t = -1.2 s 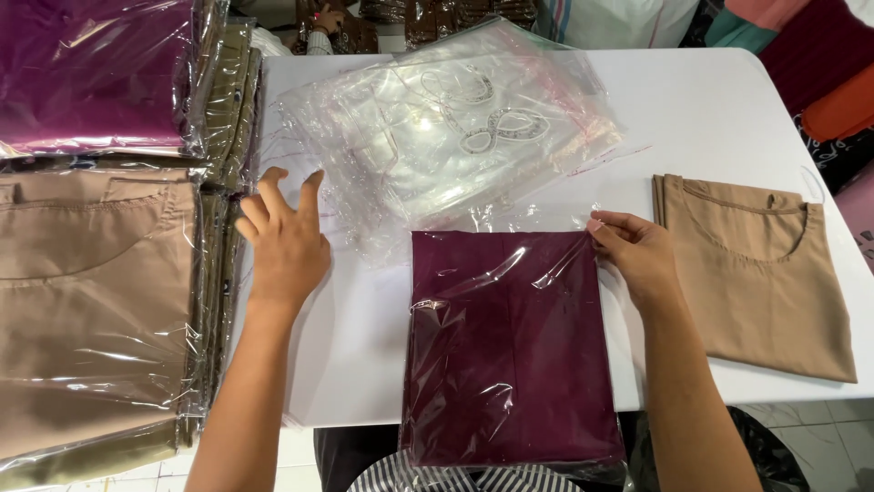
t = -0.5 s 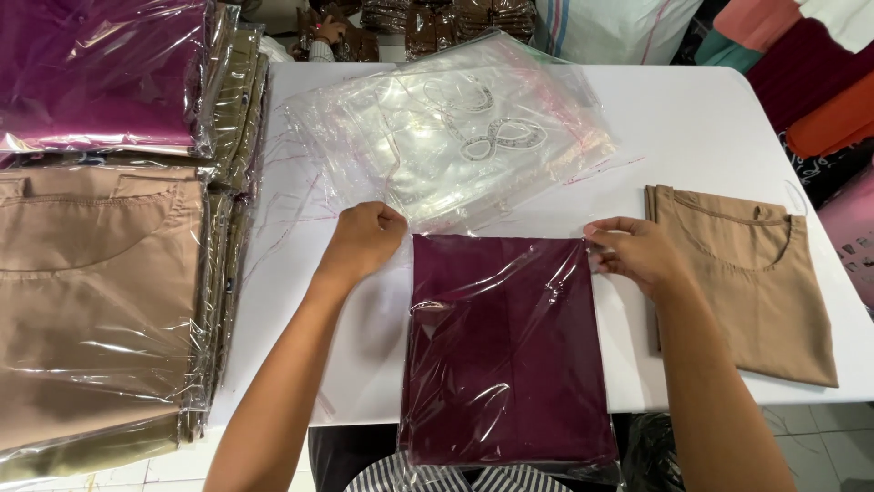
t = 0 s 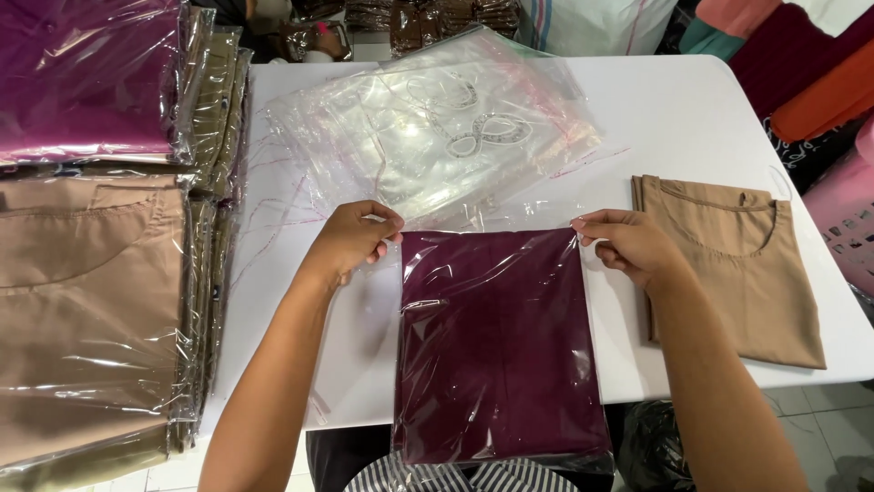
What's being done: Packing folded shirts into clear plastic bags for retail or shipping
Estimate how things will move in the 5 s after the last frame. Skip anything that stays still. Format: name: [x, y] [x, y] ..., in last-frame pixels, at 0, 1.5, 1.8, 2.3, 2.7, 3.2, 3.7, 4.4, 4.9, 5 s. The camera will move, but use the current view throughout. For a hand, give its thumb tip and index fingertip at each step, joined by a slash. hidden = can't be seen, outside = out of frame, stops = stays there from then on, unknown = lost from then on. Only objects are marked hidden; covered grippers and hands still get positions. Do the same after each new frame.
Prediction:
maroon folded shirt in clear plastic bag: [498, 342] [498, 340] [499, 339] [498, 340] [497, 339] [500, 345] [503, 357] stops
left hand: [396, 226]/[400, 223] [396, 228]/[401, 220] [401, 222]/[402, 224] [404, 210]/[402, 223] [404, 219]/[401, 221] [405, 231]/[404, 225] [409, 258]/[410, 244] [510, 314]/[495, 253] [506, 309]/[493, 253] [488, 292]/[478, 247]
right hand: [577, 227]/[576, 224] [594, 217]/[588, 211] [582, 220]/[572, 219] [567, 203]/[566, 220] [579, 214]/[571, 215] [599, 231]/[584, 217] [590, 258]/[577, 240] [515, 308]/[513, 260] [514, 308]/[511, 259] [524, 309]/[526, 252]

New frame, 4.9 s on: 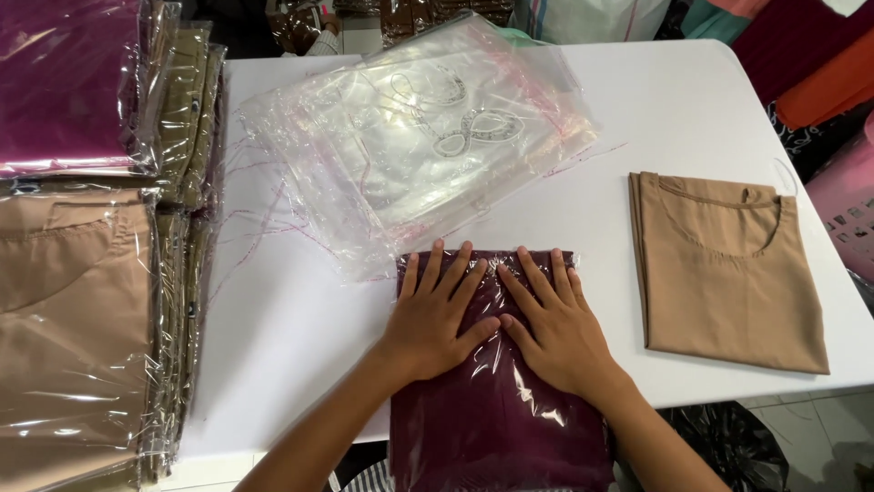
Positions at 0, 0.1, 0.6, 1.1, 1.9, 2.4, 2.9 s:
maroon folded shirt in clear plastic bag: [496, 369] [496, 370] [504, 363] [566, 224] [493, 300] [488, 302] [496, 297]
left hand: [496, 321]/[484, 260] [476, 304]/[467, 254] [431, 322]/[425, 317] [415, 225]/[422, 184] [478, 280]/[469, 230] [484, 286]/[470, 233] [433, 264]/[407, 244]
right hand: [506, 319]/[502, 266] [515, 319]/[518, 260] [554, 324]/[567, 297] [633, 222]/[667, 214] [510, 304]/[509, 252] [494, 300]/[494, 252] [568, 288]/[590, 261]

